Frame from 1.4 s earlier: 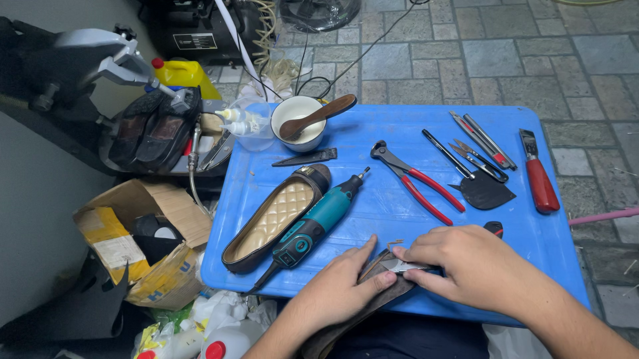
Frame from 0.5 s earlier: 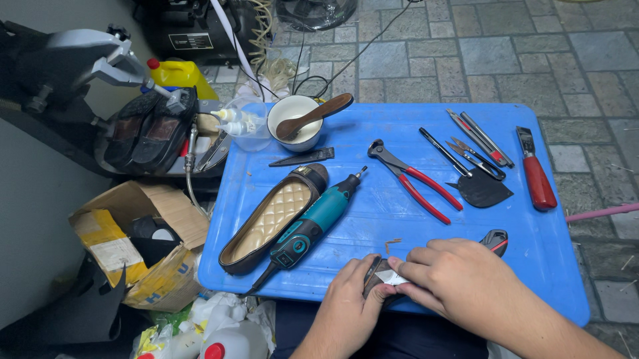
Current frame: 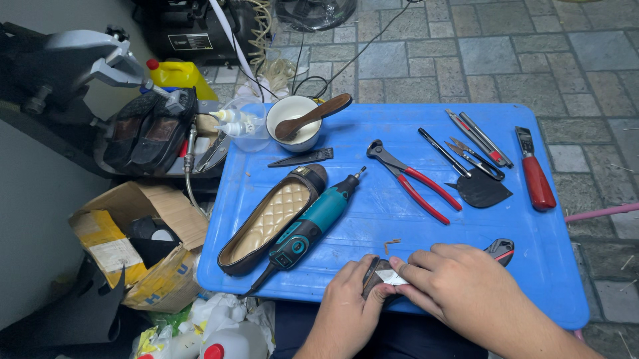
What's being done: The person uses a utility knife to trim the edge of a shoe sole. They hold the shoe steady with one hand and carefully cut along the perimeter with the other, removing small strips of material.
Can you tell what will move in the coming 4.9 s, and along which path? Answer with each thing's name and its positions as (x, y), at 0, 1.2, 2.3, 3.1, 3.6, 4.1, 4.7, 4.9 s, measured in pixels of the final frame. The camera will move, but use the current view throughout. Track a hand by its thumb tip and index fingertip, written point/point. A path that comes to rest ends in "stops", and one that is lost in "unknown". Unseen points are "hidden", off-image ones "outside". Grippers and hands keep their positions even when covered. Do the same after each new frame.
brown flat shoe: (376, 279) (400, 314) (394, 305) (397, 317) (391, 323) (392, 329) (396, 326) (397, 326)
black and red utility knife: (424, 271) (433, 287) (444, 300) (434, 290) (431, 300) (434, 313) (440, 310) (441, 310)
left hand: (393, 285)/(372, 257) (408, 311)/(407, 285) (409, 313)/(399, 281) (396, 342)/(407, 285) (404, 320)/(406, 296) (403, 327)/(402, 300) (408, 331)/(400, 300) (409, 330)/(400, 299)
right hand: (401, 292)/(393, 261) (418, 312)/(415, 294) (417, 322)/(419, 302) (430, 311)/(419, 294) (412, 320)/(411, 306) (411, 330)/(417, 317) (420, 336)/(420, 318) (421, 337)/(416, 312)

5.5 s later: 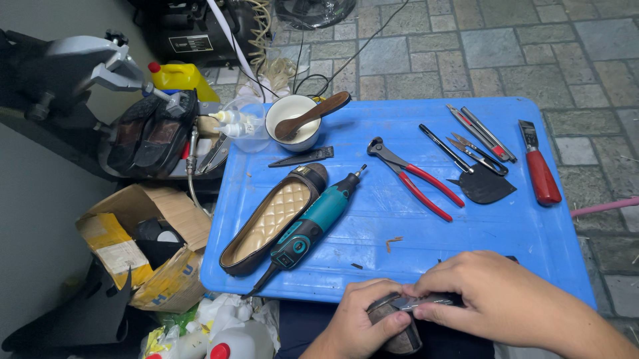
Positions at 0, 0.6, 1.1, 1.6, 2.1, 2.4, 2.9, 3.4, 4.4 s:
brown flat shoe: (395, 325) (394, 327) (400, 327) (360, 308) (374, 271) (382, 263) (371, 254) (378, 241) (387, 256)
black and red utility knife: (437, 298) (437, 317) (441, 319) (452, 286) (459, 253) (461, 238) (438, 234) (437, 251) (435, 265)
left hand: (407, 320)/(409, 296) (405, 325)/(402, 302) (410, 327)/(402, 303) (356, 284)/(374, 279) (311, 277)/(353, 243) (329, 276)/(350, 233) (344, 276)/(343, 242) (372, 277)/(343, 216) (371, 249)/(365, 235)
right hand: (425, 317)/(418, 302) (414, 331)/(423, 321) (421, 332)/(424, 318) (429, 301)/(415, 279) (440, 264)/(429, 230) (441, 250)/(436, 218) (430, 250)/(421, 212) (412, 253)/(409, 248) (419, 275)/(413, 247)

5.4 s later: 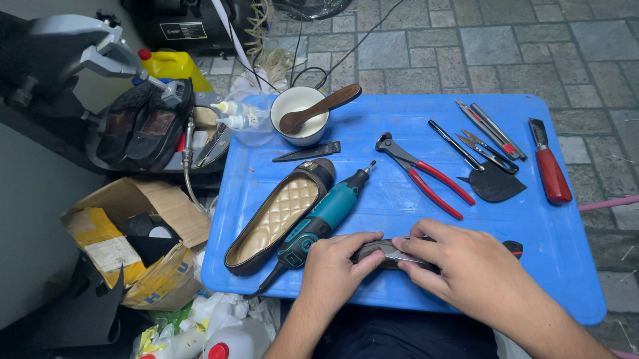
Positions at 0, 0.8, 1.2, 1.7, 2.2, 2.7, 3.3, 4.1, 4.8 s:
brown flat shoe: (387, 254) (409, 250) (422, 248) (425, 248) (421, 244) (400, 252) (424, 244) (412, 247) (419, 241)
left hand: (382, 256)/(379, 235) (385, 261)/(380, 233) (383, 261)/(378, 232) (380, 258)/(378, 232) (382, 263)/(376, 232) (387, 268)/(379, 236) (381, 257)/(376, 230) (385, 263)/(378, 234) (380, 255)/(375, 231)
right hand: (401, 270)/(394, 244) (404, 271)/(395, 240) (395, 271)/(396, 243) (389, 272)/(397, 243) (400, 277)/(402, 247) (409, 269)/(401, 246) (396, 272)/(400, 243) (405, 268)/(380, 232) (388, 268)/(382, 233)

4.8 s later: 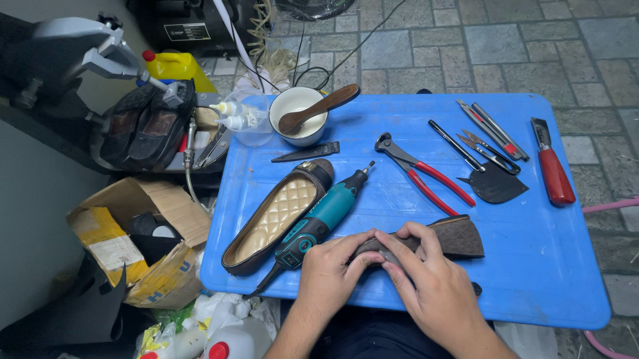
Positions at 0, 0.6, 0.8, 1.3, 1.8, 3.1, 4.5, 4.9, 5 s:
brown flat shoe: (417, 241) (408, 250) (409, 252) (413, 249) (408, 244) (392, 246) (417, 245) stops
black and red utility knife: (419, 269) (431, 262) (432, 265) (421, 269) (427, 270) (428, 256) (437, 268) stops
left hand: (378, 255)/(373, 231) (379, 256)/(377, 243) (380, 258)/(377, 247) (377, 244)/(375, 234) (367, 247)/(364, 233) (396, 274)/(383, 235) (398, 262)/(385, 235) (401, 262)/(383, 236) (399, 267)/(383, 239)
right hand: (386, 268)/(380, 233) (417, 272)/(412, 238) (412, 273)/(411, 241) (407, 272)/(407, 240) (407, 275)/(410, 240) (408, 267)/(402, 252) (409, 275)/(410, 262) stops

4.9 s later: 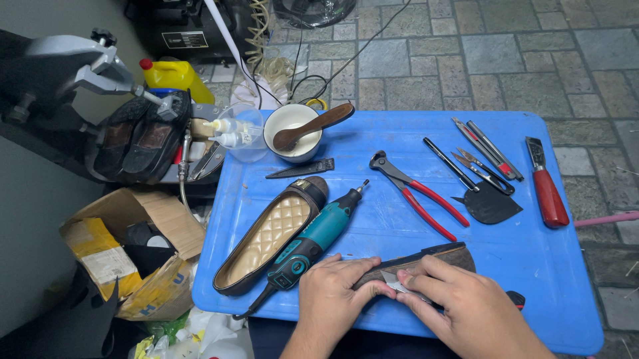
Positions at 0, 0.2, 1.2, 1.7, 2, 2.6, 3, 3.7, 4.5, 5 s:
black and red utility knife: (431, 293) (433, 293) (437, 292) (429, 284) (427, 279) (427, 283) (425, 284) (429, 286) (434, 289) (435, 285)
right hand: (404, 300)/(405, 285) (404, 301)/(403, 285) (420, 300)/(417, 277) (407, 295)/(400, 279) (404, 291)/(398, 270) (399, 291)/(398, 268) (407, 298)/(405, 272) (401, 297)/(384, 264) (414, 301)/(411, 275) (411, 300)/(409, 281)

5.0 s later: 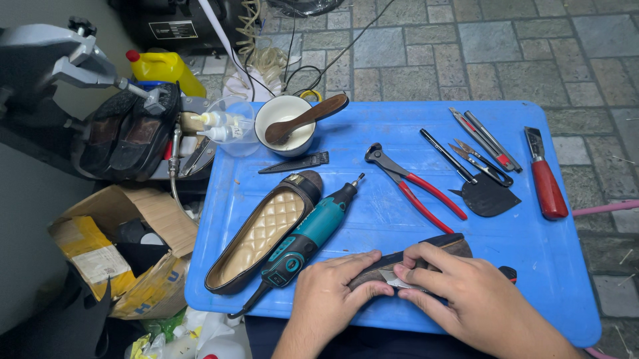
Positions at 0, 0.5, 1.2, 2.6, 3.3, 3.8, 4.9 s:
black and red utility knife: (429, 285) (435, 287) (448, 288) (469, 295) (429, 294) (436, 294) (466, 290)
right hand: (405, 301)/(403, 281) (408, 295)/(407, 278) (425, 294)/(423, 275) (455, 306)/(463, 283) (411, 306)/(405, 274) (413, 300)/(411, 274) (447, 299)/(443, 267)

